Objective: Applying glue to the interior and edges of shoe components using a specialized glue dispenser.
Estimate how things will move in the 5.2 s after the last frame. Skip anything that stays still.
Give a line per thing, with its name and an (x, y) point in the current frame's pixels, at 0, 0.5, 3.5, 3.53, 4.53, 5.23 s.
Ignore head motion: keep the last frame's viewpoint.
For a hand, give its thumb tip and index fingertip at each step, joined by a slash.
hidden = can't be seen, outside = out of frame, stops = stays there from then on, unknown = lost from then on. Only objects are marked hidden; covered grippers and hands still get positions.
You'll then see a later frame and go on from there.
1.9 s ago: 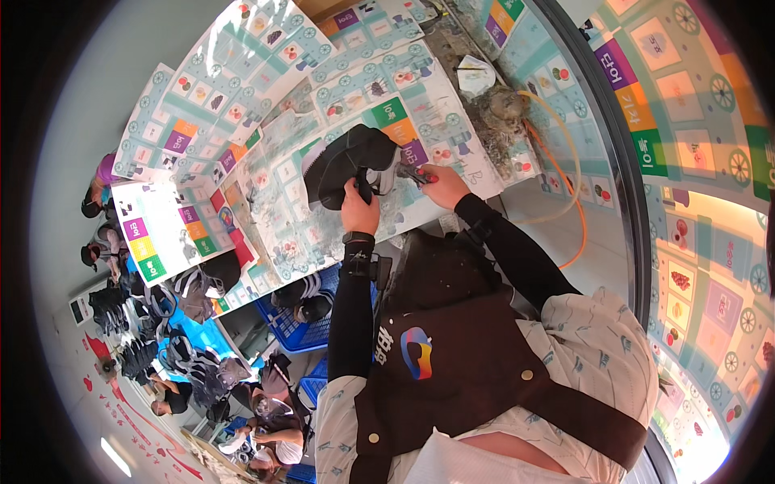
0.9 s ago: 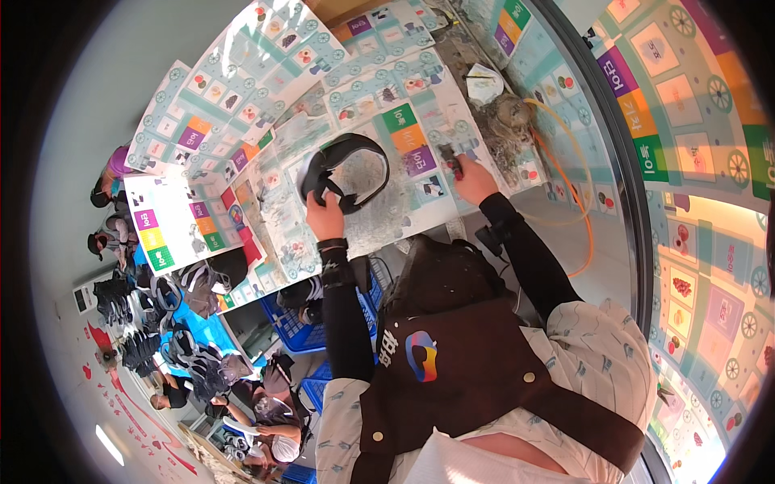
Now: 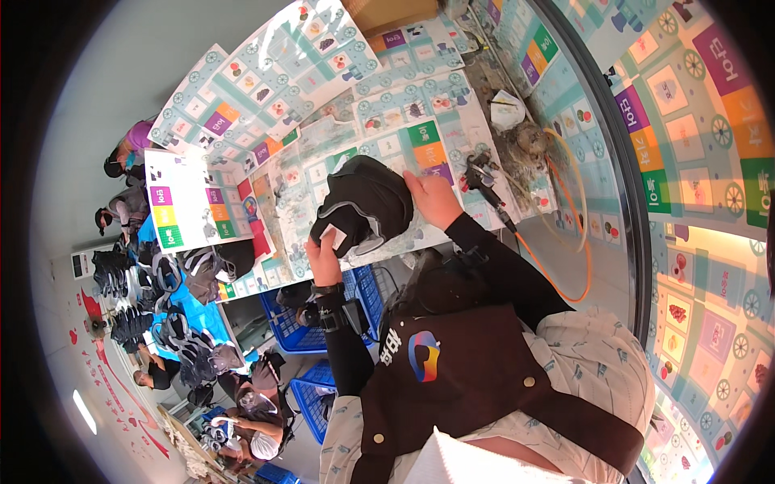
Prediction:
black shoe upper with gray trim: (366, 203) (364, 218) (333, 289) (332, 294) (324, 292) (321, 302)
left hand: (330, 228)/(329, 215) (323, 238)/(323, 224) (322, 311)/(323, 307) (320, 314)/(322, 310) (311, 315)/(311, 310) (314, 317)/(318, 315)
right hand: (402, 176)/(412, 186) (388, 167)/(408, 179) (263, 460)/(316, 433) (268, 469)/(318, 439) unknown

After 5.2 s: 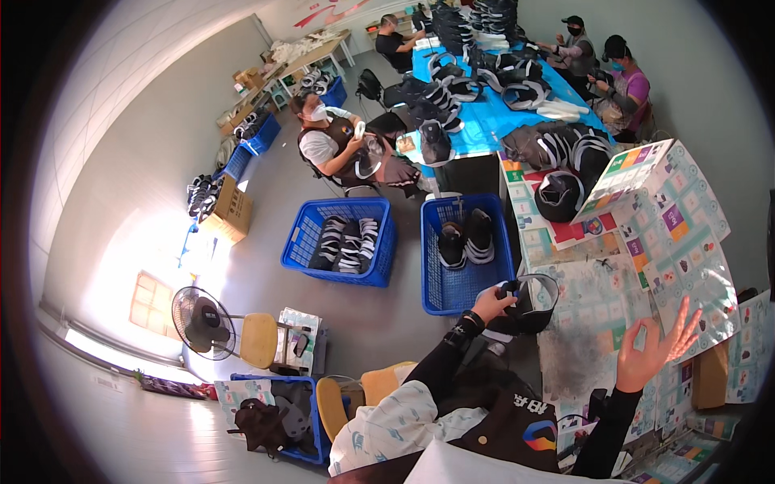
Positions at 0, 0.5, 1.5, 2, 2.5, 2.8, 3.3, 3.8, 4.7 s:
black shoe upper with gray trim: (526, 304) (531, 307) (531, 312) (530, 311) (526, 301) (531, 308) (528, 315) (497, 340) (589, 351)
left hand: (515, 295)/(509, 293) (521, 296)/(513, 293) (524, 301)/(514, 297) (523, 300)/(513, 297) (517, 292)/(511, 291) (520, 297)/(515, 295) (517, 302)/(511, 302) (493, 327)/(485, 326) (595, 335)/(589, 333)
right hand: (649, 318)/(648, 319) (654, 332)/(654, 333) (637, 351)/(638, 353) (632, 342)/(633, 344) (596, 371)/(621, 331) (563, 460)/(561, 438) (517, 451)/(509, 387) (534, 389)/(528, 325) (568, 447)/(586, 448)

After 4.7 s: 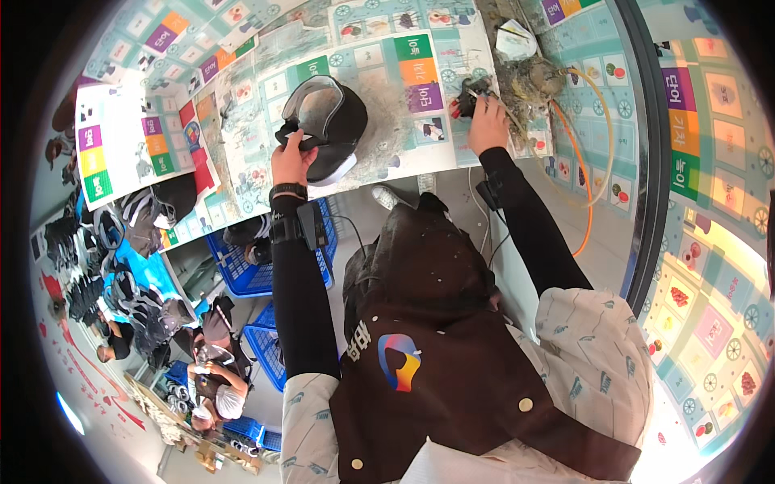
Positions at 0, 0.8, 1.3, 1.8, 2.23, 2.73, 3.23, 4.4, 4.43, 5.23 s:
black shoe upper with gray trim: (325, 127) (326, 124) (327, 123) (328, 125) (315, 120) (315, 113) (307, 113) (317, 125) (320, 124) (287, 185)
glue spray gun with red handle: (472, 99) (417, 124) (421, 130) (441, 124) (441, 131) (450, 128) (440, 144) (461, 117) (460, 118) (456, 95)
left hand: (299, 128)/(300, 134) (306, 111)/(305, 125) (306, 114)/(304, 129) (292, 130)/(294, 140) (269, 117)/(272, 125) (262, 119)/(266, 125) (267, 111)/(271, 99) (278, 116)/(279, 103) (279, 116)/(280, 104) (272, 218)/(262, 215)
right hand: (477, 119)/(482, 94) (408, 140)/(408, 128) (417, 146)/(417, 133) (440, 140)/(434, 127) (439, 147)/(436, 133) (445, 148)/(440, 135) (455, 149)/(442, 136) (464, 131)/(455, 114) (465, 131)/(455, 115) (448, 106)/(448, 95)

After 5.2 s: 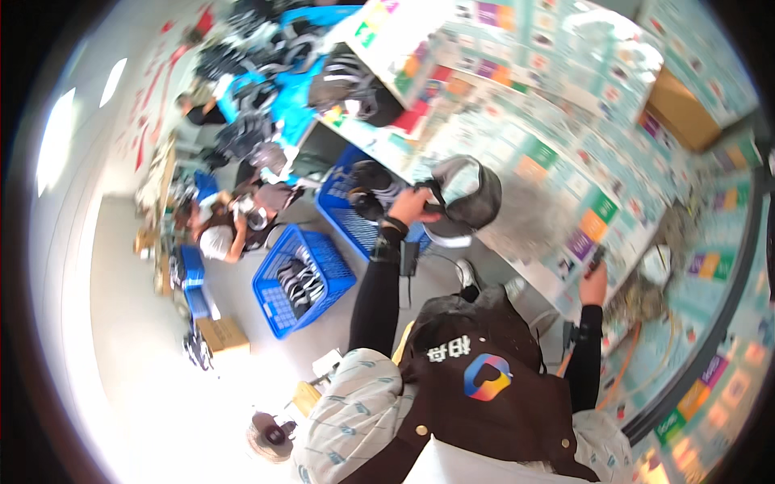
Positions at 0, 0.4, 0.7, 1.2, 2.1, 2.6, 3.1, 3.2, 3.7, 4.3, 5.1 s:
black shoe upper with gray trim: (463, 198) (388, 247) (376, 235) (355, 243) (320, 288) (296, 211) (340, 190) (296, 161) hidden hidden hidden
left hand: (433, 203)/(427, 194) (369, 245)/(376, 250) (361, 233)/(372, 239) (344, 248)/(349, 250) (318, 271)/(327, 272) (288, 216)/(293, 218) (319, 185)/(329, 185) (281, 154)/(292, 156) (218, 194)/(220, 171) (219, 289)/(218, 272) (208, 296)/(182, 270)
right hand: (585, 264)/(592, 257) (574, 248)/(584, 233) (531, 239)/(536, 227) (408, 205)/(409, 192) (253, 222)/(235, 210) (280, 181)/(271, 181) (328, 179)/(325, 179) (333, 177)/(330, 177) (325, 168)/(322, 168) (310, 205)/(308, 205) (322, 223)/(321, 224)

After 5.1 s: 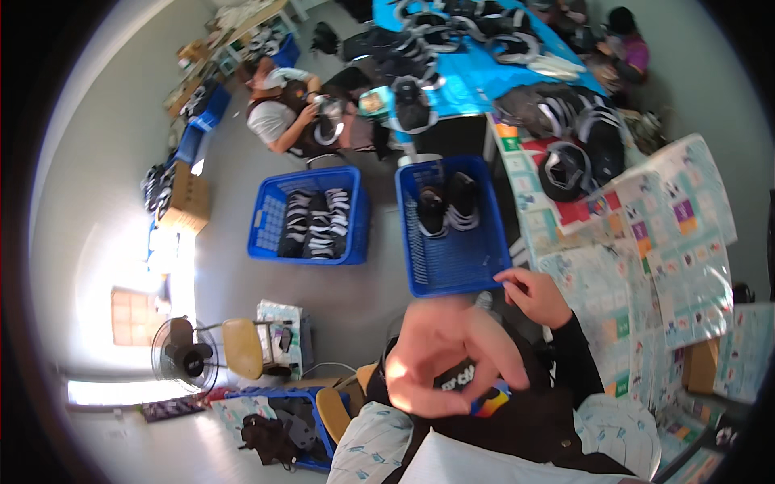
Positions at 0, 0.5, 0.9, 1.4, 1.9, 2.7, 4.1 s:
black shoe upper with gray trim: (432, 212) (432, 212) (432, 212) (432, 212) (432, 212) (429, 202) (506, 253)
left hand: (467, 377)/(452, 293) (421, 136)/(401, 101) (388, 108)/(415, 149) (381, 250)/(373, 261) (369, 251)/(362, 257) (364, 252)/(359, 254) (486, 240)/(484, 233)
right hand: (513, 282)/(504, 277) (502, 247)/(496, 244) (506, 223)/(500, 220) (455, 223)/(453, 226) (433, 221)/(437, 221) (439, 203)/(443, 204) (534, 247)/(536, 226)

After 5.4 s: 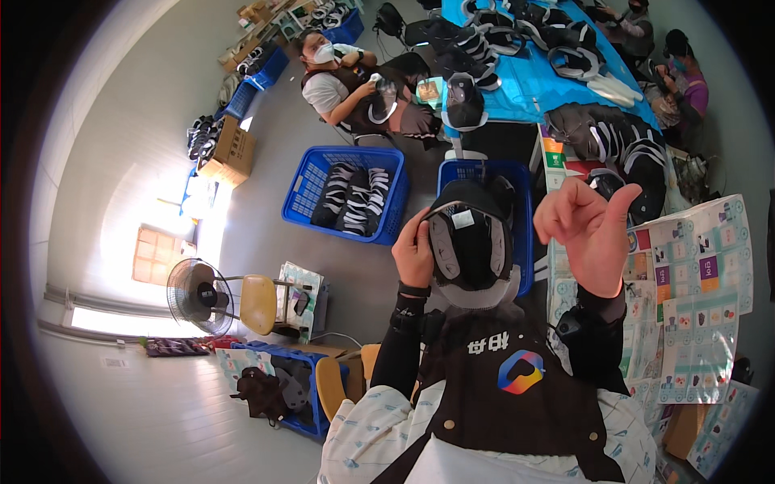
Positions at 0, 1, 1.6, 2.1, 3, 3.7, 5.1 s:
black shoe upper with gray trim: (470, 243) (447, 238) (452, 266) (439, 252) (459, 269) (467, 271) (468, 266)
left hand: (425, 217)/(426, 206) (408, 233)/(405, 215) (403, 238)/(409, 238) (392, 239)/(394, 239) (411, 239)/(421, 250) (420, 241)/(424, 253) (414, 240)/(427, 243)
right hand: (645, 180)/(560, 213) (487, 222)/(487, 206) (487, 227)/(496, 199) (475, 235)/(481, 215) (494, 226)/(497, 234) (504, 230)/(506, 235) (527, 413)/(532, 394)

